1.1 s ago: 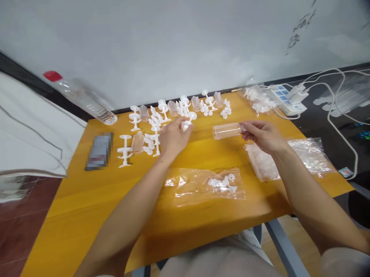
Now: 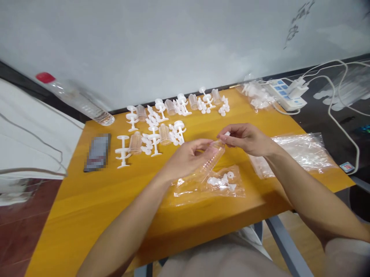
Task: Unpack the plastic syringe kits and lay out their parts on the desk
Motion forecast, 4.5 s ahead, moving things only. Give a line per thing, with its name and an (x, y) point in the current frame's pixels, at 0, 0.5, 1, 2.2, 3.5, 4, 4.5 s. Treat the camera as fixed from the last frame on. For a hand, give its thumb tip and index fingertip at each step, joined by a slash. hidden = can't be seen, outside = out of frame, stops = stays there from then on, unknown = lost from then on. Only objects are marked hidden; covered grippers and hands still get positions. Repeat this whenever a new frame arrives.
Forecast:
clear syringe barrel: (213, 155) (194, 126) (190, 129) stops
clear plastic bag: (208, 185) (208, 185) (208, 185) (208, 185) (200, 178) (208, 167) (212, 163)
white nozzle tip: (227, 135) (203, 120) hidden (195, 121) stops
left hand: (219, 151)/(219, 146) (197, 120)/(190, 122) (179, 120)/(181, 118) (181, 122)/(185, 116) (186, 188)/(189, 180) (183, 183)/(184, 174) (196, 182)/(204, 171)
right hand: (221, 137)/(219, 140) (204, 124)/(202, 123) unknown

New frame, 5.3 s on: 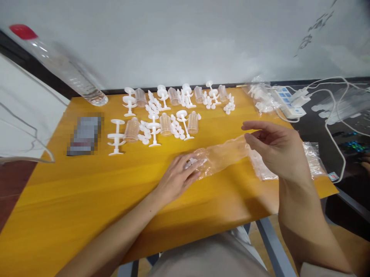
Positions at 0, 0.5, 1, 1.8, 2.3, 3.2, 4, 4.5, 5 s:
clear plastic bag: (221, 155) (253, 153) (283, 157) (283, 157) hidden hidden hidden hidden hidden
white nozzle tip: hidden hidden hidden hidden (201, 155) (198, 119) stops
white nozzle tip: hidden hidden hidden hidden hidden (184, 165) (189, 153) stops
white nozzle tip: hidden hidden hidden hidden hidden hidden (192, 162) (198, 159) (209, 135)
white nozzle tip: hidden hidden hidden hidden hidden hidden (194, 184) (204, 187) (202, 126)
left hand: (196, 173)/(204, 162) (195, 172)/(199, 169) (195, 172)/(199, 169) (191, 175)/(198, 168) (180, 177)/(182, 165) (181, 170)/(183, 167) (185, 179)/(193, 168) (201, 191)/(207, 180) (199, 130)/(203, 126)
right hand: (245, 135)/(243, 127) (293, 131)/(298, 117) unknown

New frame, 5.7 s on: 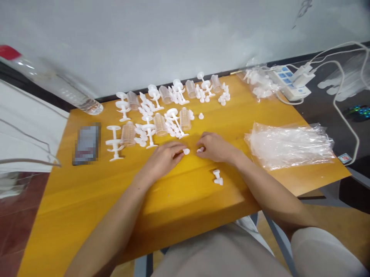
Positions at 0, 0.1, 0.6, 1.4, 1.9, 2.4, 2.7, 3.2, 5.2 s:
white nozzle tip: (186, 152) (189, 150) (200, 116) hidden hidden hidden hidden hidden hidden
white nozzle tip: (201, 150) (201, 148) (203, 124) hidden hidden hidden hidden hidden hidden
white nozzle tip: (219, 182) (219, 182) (219, 182) (219, 182) (217, 179) (201, 169) (199, 161) (201, 134) hidden
white nozzle tip: (216, 174) (216, 174) (216, 174) (216, 174) (216, 174) (210, 167) (207, 148) (209, 131) hidden
left hand: (183, 154)/(188, 151) (186, 152)/(191, 150) (197, 123)/(196, 123) (189, 130)/(188, 122) (217, 183)/(215, 176) (200, 174)/(204, 165) (200, 165)/(198, 157) (198, 137)/(200, 131) (162, 148)/(178, 133)
right hand: (198, 151)/(199, 150) (202, 149)/(201, 150) (203, 125)/(201, 123) (196, 123)/(197, 110) (215, 163)/(214, 165) (215, 167)/(211, 169) (211, 149)/(206, 146) (210, 135)/(208, 133) (276, 61)/(272, 62)

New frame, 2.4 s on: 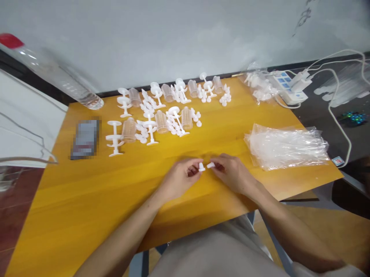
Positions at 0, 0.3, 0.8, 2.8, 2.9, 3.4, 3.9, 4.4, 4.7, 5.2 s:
white nozzle tip: (201, 167) (199, 158) (202, 133) hidden hidden hidden hidden hidden hidden hidden
white nozzle tip: (210, 165) (208, 146) (210, 130) hidden hidden hidden hidden hidden hidden hidden
clear plastic bag: hidden hidden hidden (269, 24) (218, 95) (211, 182) (211, 175) (210, 174) (210, 173) (206, 174)
white syringe plunger: hidden hidden hidden (255, 30) (201, 90) (200, 180) (204, 174) (199, 174) (194, 176) (90, 187)
clear syringe barrel: hidden hidden hidden (268, 56) (225, 105) hidden hidden hidden hidden (136, 168)
left hand: (201, 172)/(205, 163) (200, 162)/(199, 155) (199, 135)/(201, 130) (170, 141)/(182, 129) (120, 132)/(168, 129) (185, 189)/(183, 169) (179, 187)/(182, 184) (188, 185)/(188, 180) (181, 182)/(179, 179) (66, 194)/(60, 204)
right hand: (215, 165)/(211, 167) (212, 147)/(207, 144) (211, 133)/(209, 132) (279, 64)/(274, 65) (246, 119)/(240, 124) (200, 187)/(198, 162) (198, 179)/(208, 152) (193, 187)/(203, 152) (195, 185)/(206, 151) (195, 193)/(203, 159)

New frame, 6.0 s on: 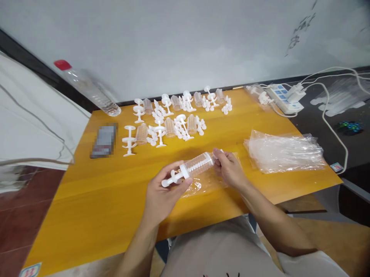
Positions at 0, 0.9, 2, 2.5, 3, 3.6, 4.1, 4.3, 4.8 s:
white syringe plunger: (178, 175) (175, 181) (164, 156) (190, 123) (208, 122) (212, 123) (207, 124) stops
clear syringe barrel: (199, 164) (197, 169) (181, 143) (227, 90) (217, 120) stops
white nozzle tip: (216, 156) (221, 159) hidden (223, 117) hidden hidden (223, 115) (222, 115) (226, 110)
left hand: (188, 178)/(179, 163) (184, 190)/(177, 173) (168, 152)/(166, 145) (193, 115)/(187, 118) (213, 107)/(204, 112) (216, 110)/(208, 116) (211, 114)/(207, 114) (211, 113)/(207, 115) (210, 107)/(208, 110)
right hand: (213, 149)/(222, 166) (220, 159)/(227, 175) unknown

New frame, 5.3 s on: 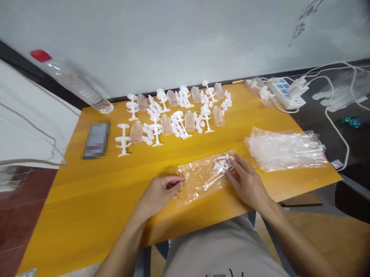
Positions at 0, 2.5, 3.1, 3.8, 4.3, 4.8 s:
clear plastic bag: (207, 175) (281, 148) (281, 148) hidden hidden hidden
bunch of white nozzle tips: (223, 163) (183, 171) (188, 167) (181, 169) stops
left hand: (185, 185)/(185, 182) (185, 173)/(190, 168) (189, 170)/(193, 163) (188, 148)/(190, 143) (230, 119)/(230, 117) (183, 139)/(179, 141)
right hand: (229, 172)/(225, 159) (298, 144)/(307, 127) (280, 149)/(280, 138) (235, 125)/(236, 122) (227, 112)/(233, 113) (222, 127)/(220, 124)

